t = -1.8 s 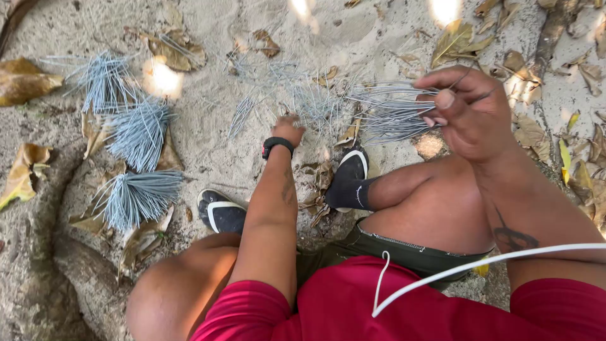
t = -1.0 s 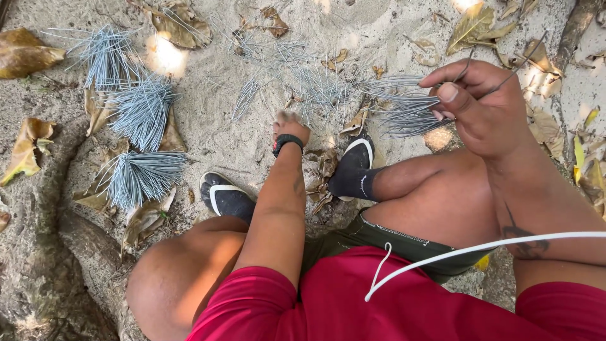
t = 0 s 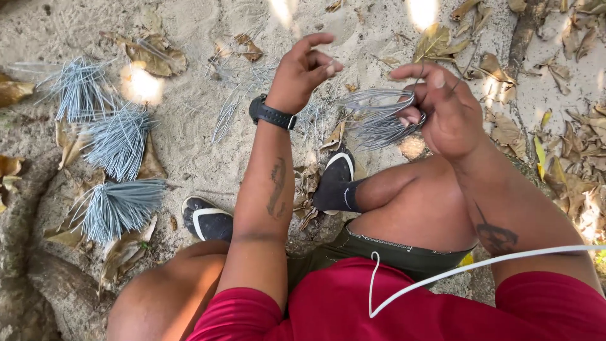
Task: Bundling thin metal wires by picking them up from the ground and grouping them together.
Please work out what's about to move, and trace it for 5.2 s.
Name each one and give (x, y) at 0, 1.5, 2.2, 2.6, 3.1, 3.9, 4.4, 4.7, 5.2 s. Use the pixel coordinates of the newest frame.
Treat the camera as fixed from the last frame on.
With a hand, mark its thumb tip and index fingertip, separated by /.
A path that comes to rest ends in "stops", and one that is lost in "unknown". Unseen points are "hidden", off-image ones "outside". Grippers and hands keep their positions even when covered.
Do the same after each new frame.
bundle of thin metal wires: (383, 117) (396, 104) (394, 102) (396, 96) (387, 105) (387, 122) (384, 120) (378, 113) (395, 105)
thin bent metal wire: hidden hidden hidden hidden (313, 58) (324, 28) (323, 35) (332, 42) hidden
left hand: (334, 68)/(331, 38) (315, 75)/(319, 74) (301, 142)/(291, 132) (285, 115)/(287, 117) (306, 39)/(306, 27) (296, 27)/(299, 14) (312, 40)/(311, 16) (329, 52)/(332, 20) (249, 125)/(228, 106)
right hand: (438, 74)/(396, 75) (489, 65)/(435, 84) (479, 54)/(437, 80) (478, 61)/(436, 79) (439, 65)/(409, 86) (389, 100)/(379, 115) (390, 98)/(380, 115) (401, 95)/(380, 69) (463, 87)/(433, 93)

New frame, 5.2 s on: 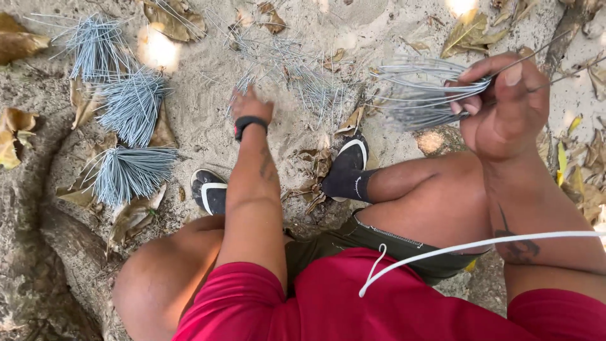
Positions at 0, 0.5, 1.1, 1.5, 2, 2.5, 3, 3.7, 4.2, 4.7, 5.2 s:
bundle of thin metal wires: (431, 93) (426, 90) (401, 94) (412, 109) (403, 108) (405, 85) (404, 88) (434, 107) (389, 108) (407, 115) (392, 108)
thin bent metal wire: hidden hidden hidden hidden hidden hidden hidden hidden outside (390, 39) hidden
left hand: (268, 103)/(248, 83) (276, 113)/(270, 112) (366, 14)/outside (373, 20)/outside (380, 33)/outside (324, 114)/(312, 98) (315, 125)/(309, 111) (300, 79)/(299, 71) (305, 13)/outside (337, 65)/(374, 14) (373, 78)/(388, 1)
right hand: (515, 78)/(476, 82) (506, 72)/(471, 76) (438, 54)/(418, 71) (433, 83)/(416, 91) (425, 74)/(408, 81) (444, 67)/(430, 58) (448, 70)/(431, 68) (446, 90)/(429, 88) (390, 96)/(378, 101) (420, 73)/(397, 91) (417, 63)/(400, 63)

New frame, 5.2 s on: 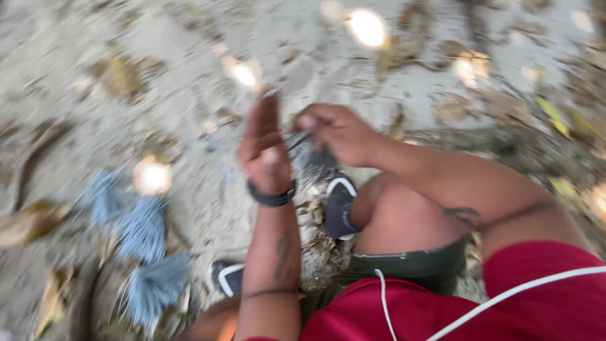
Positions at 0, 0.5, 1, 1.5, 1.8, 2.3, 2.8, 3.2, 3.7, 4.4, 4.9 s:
bundle of thin metal wires: (311, 159) (309, 112) (319, 117) (330, 138) (316, 153) (302, 150) (318, 132) (332, 136) (317, 141) (313, 155) (302, 166)
thin bent metal wire: hidden hidden hidden (252, 135) (217, 107) (266, 104) hidden hidden hidden hidden hidden
left hand: (270, 155)/(253, 104) (231, 116)/(231, 108) (298, 173)/(286, 171) (248, 130)/(244, 124) (210, 112)/(198, 91) (248, 112)/(245, 106) (244, 144)/(240, 139) (258, 167)/(254, 146) (250, 185)/(249, 177) (240, 139)/(238, 138) (233, 134)/(227, 131)
right hand: (307, 122)/(299, 126) (341, 81)/(326, 84) (357, 81)/(344, 85) (337, 111)/(329, 114) (311, 133)/(305, 137) (300, 128)/(292, 126) (370, 115)/(351, 98) (395, 121)/(384, 114) (364, 122)/(351, 116) (311, 134)/(304, 138) (300, 145)/(293, 150)

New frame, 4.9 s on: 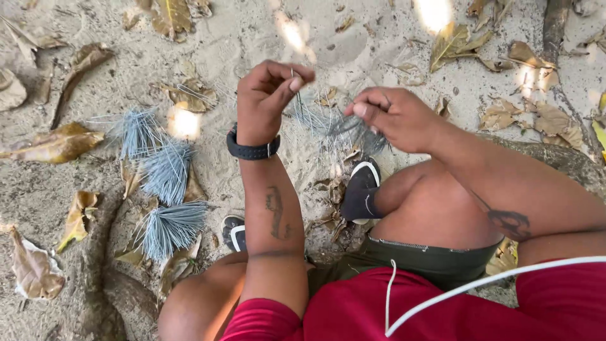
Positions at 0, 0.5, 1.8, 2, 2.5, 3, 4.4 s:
bundle of thin metal wires: (355, 133) (352, 130) (361, 96) (367, 98) (383, 103) (394, 106) (364, 117)
left hand: (298, 80)/(292, 76) (341, 117)/(329, 51) (272, 148)/(268, 150) (292, 139)/(288, 138) (288, 105)/(290, 104) (294, 81)/(297, 87) (330, 100)/(305, 49)
right hand: (359, 109)/(349, 115) (360, 110)/(355, 101) (414, 67)/(400, 76) unknown

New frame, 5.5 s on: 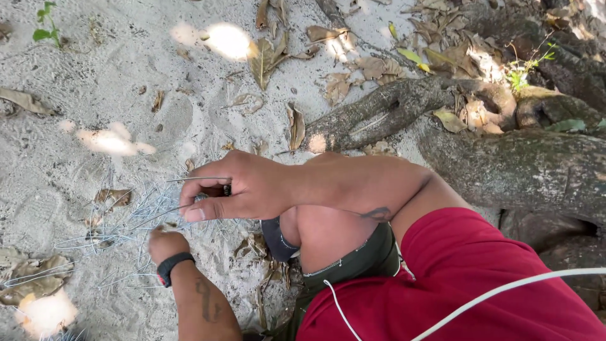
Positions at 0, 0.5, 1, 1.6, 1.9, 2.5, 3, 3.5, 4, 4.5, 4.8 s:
bundle of thin metal wires: (194, 201) (167, 220) (185, 220) (183, 222) (187, 224) (188, 214) (210, 212) (202, 202) (175, 211) (164, 208) (173, 205)
thin bent metal wire: hidden (15, 202) outside (59, 259) hidden hidden hidden hidden hidden hidden hidden
left hand: (165, 235)/(162, 227) (36, 238)/(14, 238) outside (33, 270)/(12, 277) (127, 231)/(90, 214) (182, 219)/(161, 203) (191, 210)/(164, 201) (183, 251)/(182, 254) (147, 243)/(148, 240) (181, 267)/(175, 266) (149, 245)/(153, 239)
right hand: (193, 213)/(185, 212) (182, 235)/(174, 232) (190, 226)/(187, 222) (183, 229)/(184, 229) (192, 220)/(189, 221) (191, 206)/(181, 194) (211, 209)/(199, 209) (218, 185)/(207, 183) (171, 185)/(168, 185) (168, 188)/(166, 183) (174, 187)/(168, 184)

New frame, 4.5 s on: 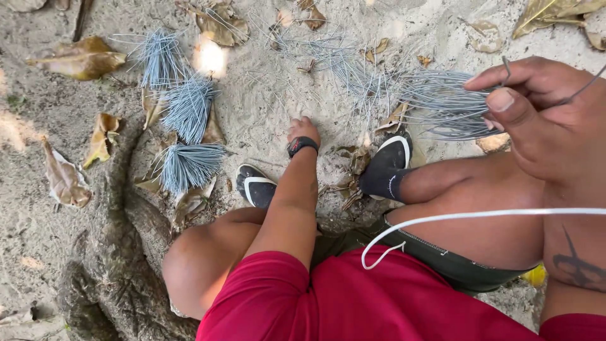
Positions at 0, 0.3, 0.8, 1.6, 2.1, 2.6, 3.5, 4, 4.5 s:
bundle of thin metal wires: (447, 104) (457, 111) (464, 133) (528, 139) (485, 135) (448, 125) (450, 123) (455, 135) (523, 147)
left hand: (310, 128)/(305, 122) (317, 91)/(321, 90) (371, 28)/(372, 32) (325, 127)/(336, 111) (327, 107)/(320, 105) (403, 38)/(403, 38) (404, 107)/(424, 68) (312, 85)/(304, 65) (298, 124)/(294, 116)
right hand: (489, 95)/(478, 86) (492, 100)/(480, 88) (479, 115)/(468, 102) (552, 145)/(528, 127) (520, 134)/(507, 118) (482, 107)/(474, 89) (458, 125)/(456, 99) (499, 131)/(482, 119) (547, 128)/(534, 111)

